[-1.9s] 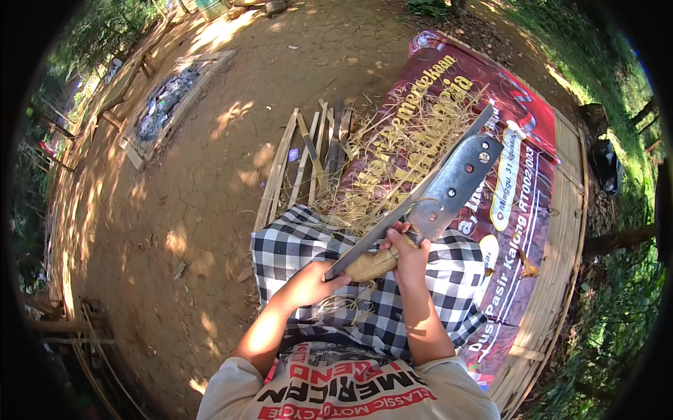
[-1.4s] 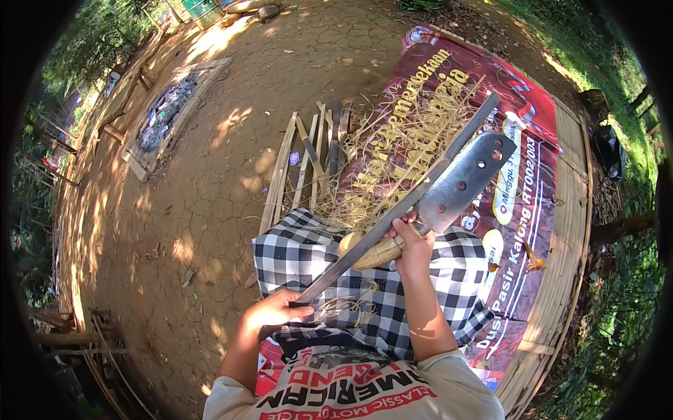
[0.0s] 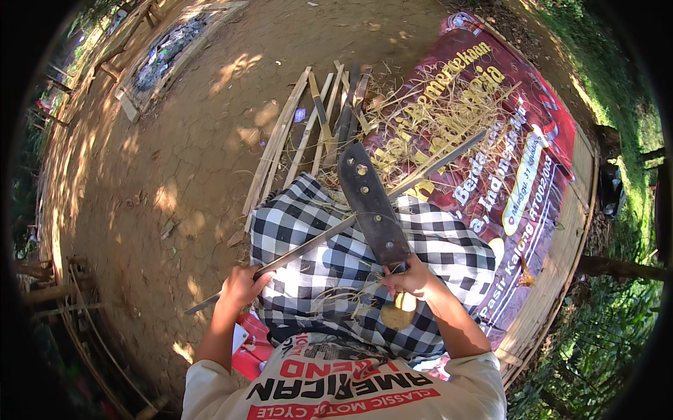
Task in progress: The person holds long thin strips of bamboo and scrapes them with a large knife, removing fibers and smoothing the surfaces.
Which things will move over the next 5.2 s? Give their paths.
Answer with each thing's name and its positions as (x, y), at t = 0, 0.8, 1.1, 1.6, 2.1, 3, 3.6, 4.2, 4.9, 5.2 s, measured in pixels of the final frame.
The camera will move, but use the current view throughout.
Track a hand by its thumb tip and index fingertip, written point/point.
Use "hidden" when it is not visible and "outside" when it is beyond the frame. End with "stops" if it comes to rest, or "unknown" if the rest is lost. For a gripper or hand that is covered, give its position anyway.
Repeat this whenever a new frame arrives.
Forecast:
large knife with perforated blade and wooden handle: (381, 231) (389, 220) (400, 209) (386, 214) (344, 238) (358, 230) (482, 224) (493, 222) (472, 206) (461, 204)
long dark bamboo strip: (347, 224) (344, 223) (346, 220) (341, 223) (342, 221) (345, 210) (421, 237) (422, 234) (385, 207) (396, 209)
left hand: (272, 275)/(260, 276) (273, 276)/(261, 275) (273, 275)/(260, 277) (274, 275)/(263, 275) (274, 275)/(263, 273) (300, 264)/(289, 263) (381, 279)/(370, 259) (288, 310)/(279, 301) (267, 297)/(254, 294) (265, 294)/(253, 293)
right hand: (381, 283)/(386, 274) (378, 270)/(383, 260) (386, 260)/(390, 251) (373, 266)/(379, 256) (354, 289)/(356, 279) (356, 284)/(359, 273) (434, 234)/(446, 234) (448, 225)/(460, 226) (448, 248)/(454, 239) (447, 254)/(452, 240)

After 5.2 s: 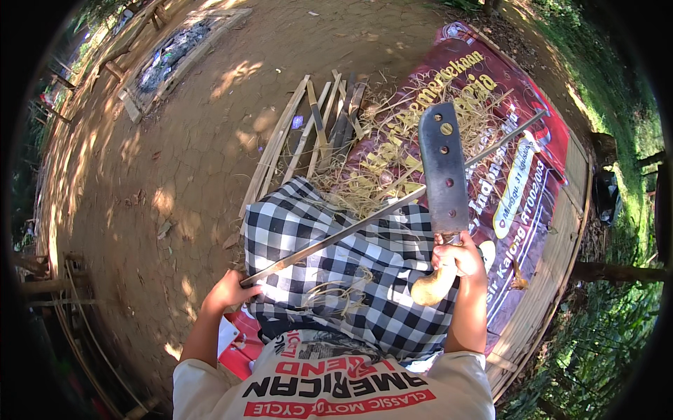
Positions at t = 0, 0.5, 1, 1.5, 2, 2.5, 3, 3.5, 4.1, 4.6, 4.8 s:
large knife with perforated blade and wooden handle: (448, 202) (426, 205) (421, 215) (433, 206) (393, 228) (396, 222) (412, 216) (367, 242) (380, 229) (357, 237) (313, 264)
left hand: (257, 290)/(246, 289) (263, 290)/(247, 291) (261, 290)/(254, 288) stops
right hand: (435, 250)/(440, 237) (417, 252)/(423, 242) (409, 264)/(413, 254) (422, 257)/(425, 245) (386, 277)/(388, 263) (396, 273)/(400, 263) (401, 263)/(404, 254) (371, 288)/(373, 278) (375, 280)/(377, 270) (351, 290)/(352, 279) (333, 310)/(333, 301)

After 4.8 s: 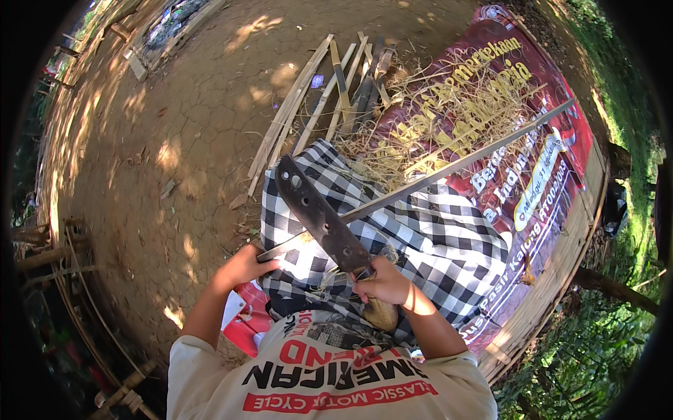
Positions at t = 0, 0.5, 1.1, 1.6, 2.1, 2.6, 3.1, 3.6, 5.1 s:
large knife with perforated blade and wooden handle: (336, 240) (408, 211) (362, 224) (400, 201) (381, 211) (379, 210) (376, 214) (354, 233) (356, 228)
long dark bamboo strip: (408, 190) (411, 176) (406, 179) (406, 183) (402, 182) (405, 180) (401, 178) (407, 180) (399, 179)
left hand: (279, 266)/(271, 260) (289, 253)/(284, 258) (290, 254)/(285, 258) (290, 256)/(286, 256) (291, 255)/(279, 259) (288, 254)/(276, 259) (287, 253)/(281, 258) stops
right hand: (355, 291)/(355, 281) (393, 256)/(400, 251) (374, 272)/(377, 264) (396, 258)/(398, 248) (376, 261)/(378, 253) (385, 263)/(386, 252) (375, 266)/(376, 259) (367, 280)/(369, 274) (367, 275)/(368, 267)

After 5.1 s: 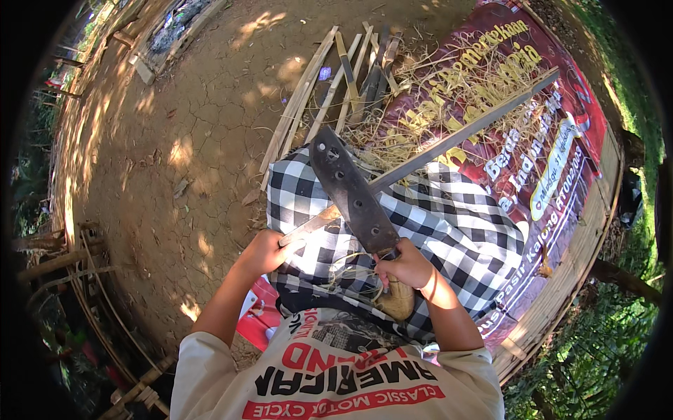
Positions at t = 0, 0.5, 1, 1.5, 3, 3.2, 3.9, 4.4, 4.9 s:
large knife with perforated blade and wooden handle: (366, 218) (386, 205) (375, 213) (366, 218) (450, 210) (442, 202) (355, 206) (368, 200) (518, 130)
long dark bamboo strip: (410, 166) (412, 163) (404, 163) (403, 159) (393, 131) (390, 130) (398, 140) (394, 145) (407, 139)
left hand: (297, 246)/(291, 249) (299, 245)/(292, 247) (296, 243)/(291, 247) (298, 242)/(288, 247) (296, 243)/(279, 238) (303, 248)/(287, 249) (302, 256)/(292, 254) (304, 259)/(293, 254) (308, 257)/(295, 252)
right hand: (378, 267)/(379, 258) (386, 259)/(389, 249) (385, 263)/(386, 255) (380, 266)/(380, 257) (423, 255)/(427, 252) (419, 250)/(424, 246) (387, 223)/(393, 211) (398, 204)/(406, 194) (513, 165)/(517, 164)

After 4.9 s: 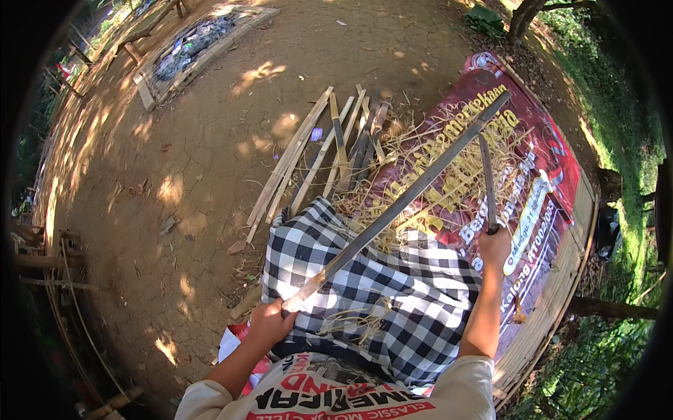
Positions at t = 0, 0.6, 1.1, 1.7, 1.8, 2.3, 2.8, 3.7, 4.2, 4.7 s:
large knife with perforated blade and wooden handle: (491, 199) (383, 235) (480, 188) (392, 229) (395, 227) (451, 194) (487, 196) (508, 201) (450, 199) (499, 205)
long dark bamboo strip: (391, 212) (398, 216) (399, 223) (394, 216) (390, 216) (395, 206) (396, 229) (398, 212) (389, 189) (351, 224)
left hand: (297, 312)/(285, 307) (291, 310)/(274, 311) (285, 312)/(266, 313) (281, 312)/(263, 315) (278, 312)/(262, 314) (278, 311)/(261, 313) (268, 309)/(252, 309) (262, 306)/(253, 308) (259, 309)/(251, 311) (243, 348)/(241, 348)
right hand: (485, 231)/(489, 230) (412, 251)/(420, 243) (476, 225)/(481, 224) (421, 242)/(423, 232) (425, 239)/(427, 230) (458, 223)/(462, 218) (480, 222)/(484, 219) (495, 221)/(498, 222) (460, 223)/(464, 221) (481, 221)/(482, 226)

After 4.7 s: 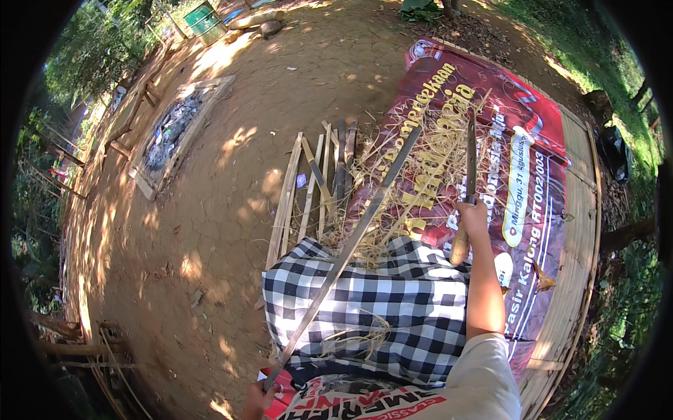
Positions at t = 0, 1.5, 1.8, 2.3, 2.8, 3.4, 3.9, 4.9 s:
large knife with perforated blade and wooden handle: (471, 183) (393, 210) (381, 221) (349, 280) (345, 278) (359, 275) (460, 195) (433, 201)
long dark bamboo strip: (346, 252) (349, 279) (342, 284) (331, 285) (337, 286) (337, 289) (343, 276) (333, 281)
left hand: (275, 385)/(275, 386) (299, 342)/(289, 333) (296, 344)/(287, 339) (302, 344)/(289, 344) (302, 346)/(290, 344) (302, 346)/(291, 347) (300, 340)/(293, 343) (291, 348)/(283, 353)
right hand: (459, 205)/(462, 210) (386, 248)/(396, 244) (385, 256)/(393, 251) (378, 287)/(380, 277) (377, 284)/(379, 274) (389, 275)/(389, 264) (462, 228)/(468, 227) (443, 235)/(447, 227)

